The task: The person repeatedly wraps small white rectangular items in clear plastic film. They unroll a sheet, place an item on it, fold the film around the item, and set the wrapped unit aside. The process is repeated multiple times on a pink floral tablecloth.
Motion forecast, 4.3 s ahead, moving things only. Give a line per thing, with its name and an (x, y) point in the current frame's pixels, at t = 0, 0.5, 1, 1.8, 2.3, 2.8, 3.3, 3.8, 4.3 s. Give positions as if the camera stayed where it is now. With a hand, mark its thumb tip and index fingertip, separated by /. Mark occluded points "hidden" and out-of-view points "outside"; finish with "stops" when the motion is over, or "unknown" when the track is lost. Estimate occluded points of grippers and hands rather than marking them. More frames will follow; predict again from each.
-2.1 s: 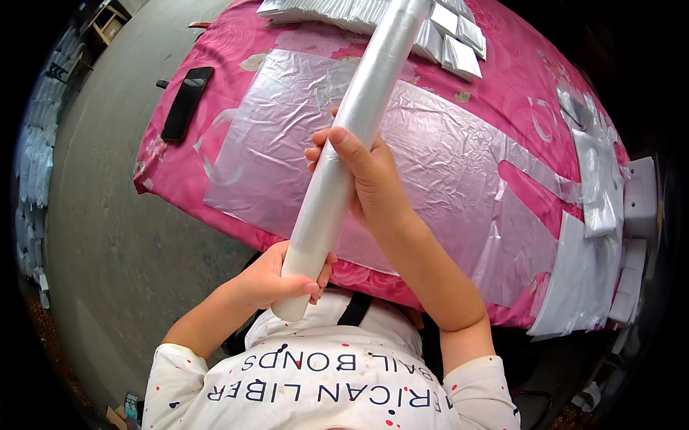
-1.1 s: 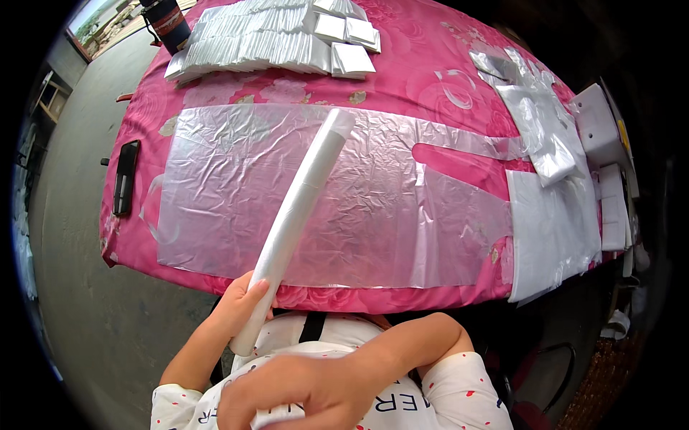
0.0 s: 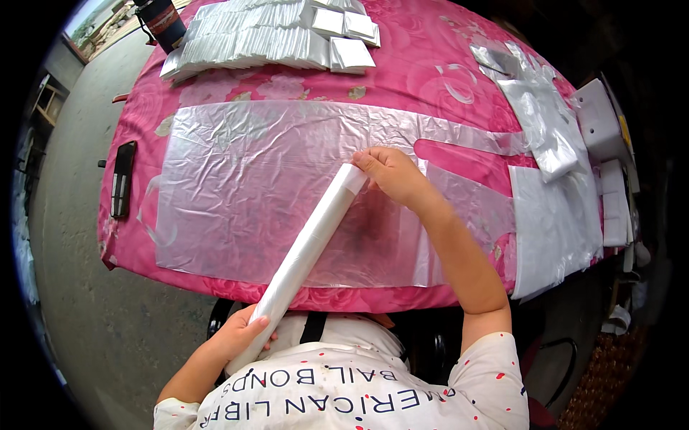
white plastic pipe: (295, 269) (292, 283) (317, 309) (348, 215) (418, 171) (356, 234) (351, 145) stops
clear plastic sheet: (304, 253) (318, 241) (377, 201) (348, 194) (349, 205) (341, 218) (341, 222) (340, 234) (340, 194)
left hand: (269, 317)/(276, 317) (264, 331)/(270, 321) (255, 336)/(254, 309) (337, 322)/(351, 271) (347, 329)/(365, 283) (338, 317)/(368, 283) (329, 309)/(350, 295) (331, 298)/(339, 247) (351, 281)/(340, 221)
right hand: (355, 159)/(354, 166) (390, 148)/(390, 154) (427, 124)/(424, 127) (383, 140)/(387, 124) (431, 198)/(433, 168) (380, 242)/(363, 219) (370, 200)/(345, 183) (361, 266)/(348, 248) (352, 218)/(357, 225)

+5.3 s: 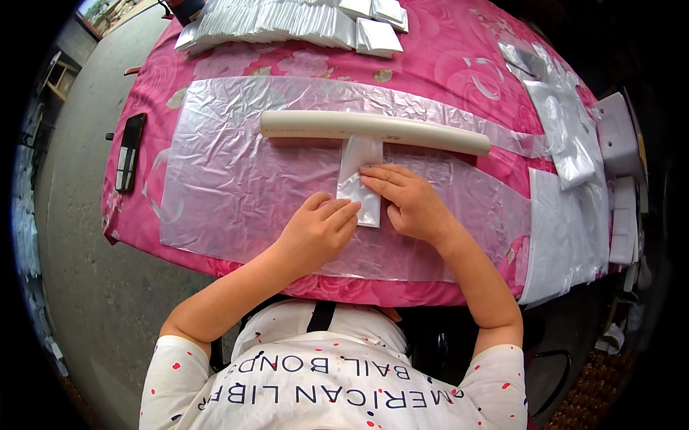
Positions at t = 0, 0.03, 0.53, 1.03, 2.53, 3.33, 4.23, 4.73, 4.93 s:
white plastic pipe: (377, 127) (377, 127) (377, 127) (377, 127) (377, 127) (377, 127) (377, 127) (384, 165) (384, 199)
clear plastic sheet: (361, 183) (360, 183) (356, 240) (358, 239) (350, 239) (315, 277) (371, 23) (416, 44) (416, 44)
left hand: (346, 226)/(354, 216) (345, 227)/(352, 220) (341, 283)/(357, 257) (338, 271)/(357, 252) (367, 290)/(358, 212) (308, 311)/(318, 253) (297, 273)/(301, 228) (361, 273)/(380, 223) (392, 263)/(398, 206)
right hand: (392, 198)/(368, 179) (392, 198)/(368, 179) (376, 262)/(363, 251) (380, 264)/(370, 252) (393, 255)/(405, 245) (349, 265)/(342, 254) (381, 54)/(393, 42) (429, 222)/(437, 189) (422, 261)/(425, 228)

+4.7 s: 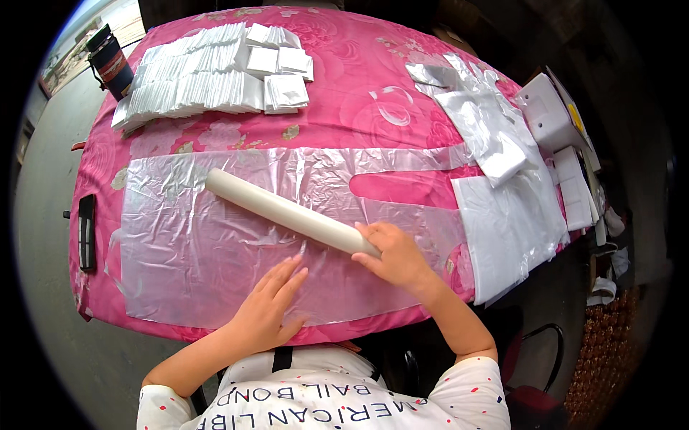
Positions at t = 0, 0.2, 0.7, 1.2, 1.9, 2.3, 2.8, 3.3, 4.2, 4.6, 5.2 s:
white plastic pipe: (299, 218) (304, 249) (321, 256) (328, 256) (328, 256) (328, 256) (326, 260) (333, 260) (343, 259) stops
clear plastic sheet: (291, 239) (291, 239) (322, 232) (309, 247) (274, 245) (285, 241) (288, 241) (268, 237) (277, 235) (273, 231) (262, 232)
left hand: (303, 317)/(307, 271) (331, 302)/(323, 251) (353, 315)/(346, 280) (352, 306)/(350, 274) (316, 315)/(301, 309) (294, 280)/(296, 278) (294, 277)/(290, 283) (143, 248)/(138, 238) (327, 275)/(323, 236) stops
right hand: (356, 258)/(358, 226) (358, 295)/(353, 264) (485, 236)/(491, 227) (391, 292)/(402, 286) (310, 326)/(319, 311) (459, 250)/(460, 249) (338, 354)/(349, 343) (336, 352)/(340, 343) (340, 226)/(346, 238) (413, 142)/(404, 137) (299, 83)/(282, 66)

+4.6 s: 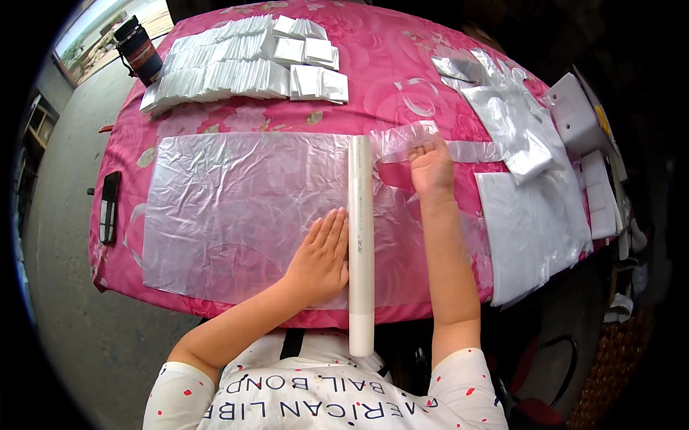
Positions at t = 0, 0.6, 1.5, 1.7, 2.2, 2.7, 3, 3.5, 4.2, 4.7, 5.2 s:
white plastic pipe: (361, 243) (361, 243) (361, 243) (361, 243) (361, 243) (361, 243) (365, 243) (228, 238) (168, 233) (193, 221) (207, 227)
clear plastic sheet: (296, 213) (281, 211) (248, 215) (247, 216) (252, 214) (252, 217) (258, 215) (193, 226) (157, 224) (182, 199) (203, 204)
left hand: (346, 260)/(346, 221) (348, 261)/(347, 221) (247, 269)/(244, 256) (248, 245)/(232, 203) (261, 269)/(249, 214) (248, 257)/(237, 212) (233, 251)/(225, 211) (178, 281)/(171, 243) (191, 319)/(171, 286) (215, 327)/(215, 302) (215, 344)/(234, 308)
right hand: (439, 134)/(431, 129) (323, 66)/(308, 52) (242, 244)/(236, 182) (251, 243)/(245, 180) (352, 185)/(378, 110) (468, 221)/(466, 193) (382, 301)/(373, 262) (251, 390)/(213, 356) (149, 234)/(161, 181) (177, 241)/(185, 225) (222, 298)/(208, 276)

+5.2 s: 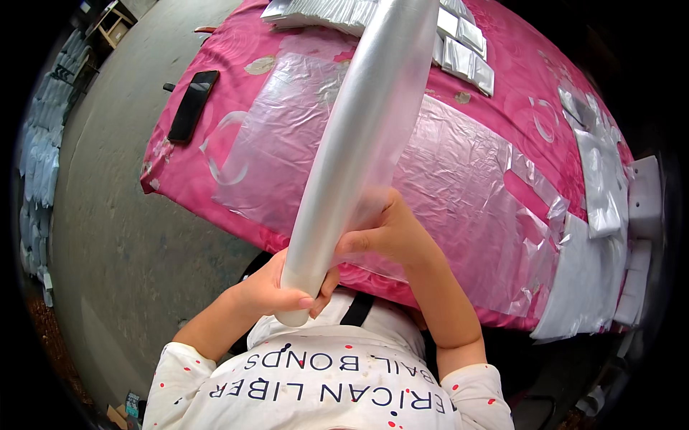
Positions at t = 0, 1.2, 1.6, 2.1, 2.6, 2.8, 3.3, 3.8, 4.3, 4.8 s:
white plastic pipe: (340, 161) (336, 224) (340, 238) (350, 244) (346, 288) (373, 263) (419, 211) (437, 207) (436, 234) (453, 146)
clear plastic sheet: (355, 134) (347, 208) (356, 223) (392, 208) (459, 198) (433, 195) (428, 189) (420, 192) (417, 208) (414, 212)
left hand: (315, 300)/(339, 261) (306, 286)/(316, 288) (299, 297)/(313, 297) (307, 297)/(319, 289) (255, 304)/(268, 283) (313, 262)/(338, 226) (373, 300)/(404, 260) (381, 315)/(408, 278) (372, 292)/(409, 276) (371, 298)/(402, 291)
right hand: (340, 248)/(328, 217) (420, 219)/(417, 219) (428, 149)/(423, 153) (472, 143)/(470, 144) (526, 149)/(524, 150) (493, 139)/(489, 140) (475, 128)/(473, 128) (438, 224)/(442, 190) (442, 251)/(436, 223) (458, 159)/(452, 130)

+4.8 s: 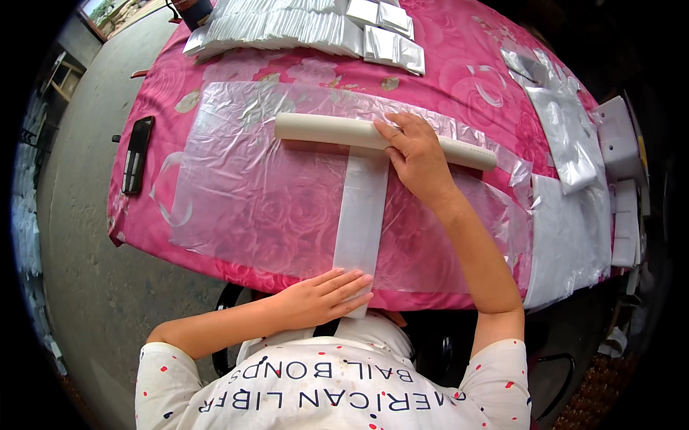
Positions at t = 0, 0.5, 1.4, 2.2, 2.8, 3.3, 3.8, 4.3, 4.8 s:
clear plastic sheet: (363, 213) (360, 225) (367, 184) (366, 235) (369, 247) (373, 241) (374, 222) (378, 220) (380, 221)
left hand: (339, 307)/(368, 294) (337, 294)/(358, 258) (352, 256)/(360, 215) (341, 277)/(361, 262) (338, 275)/(363, 259) (340, 270)/(368, 249) (356, 230)/(339, 182) (362, 229)/(372, 192) (393, 267)/(382, 200)
right hand: (395, 149)/(380, 122) (373, 268)/(358, 247) (377, 229)/(388, 197) (386, 254)/(375, 242) (389, 270)/(380, 258) (390, 270)/(385, 257) (387, 225)/(393, 245) stops

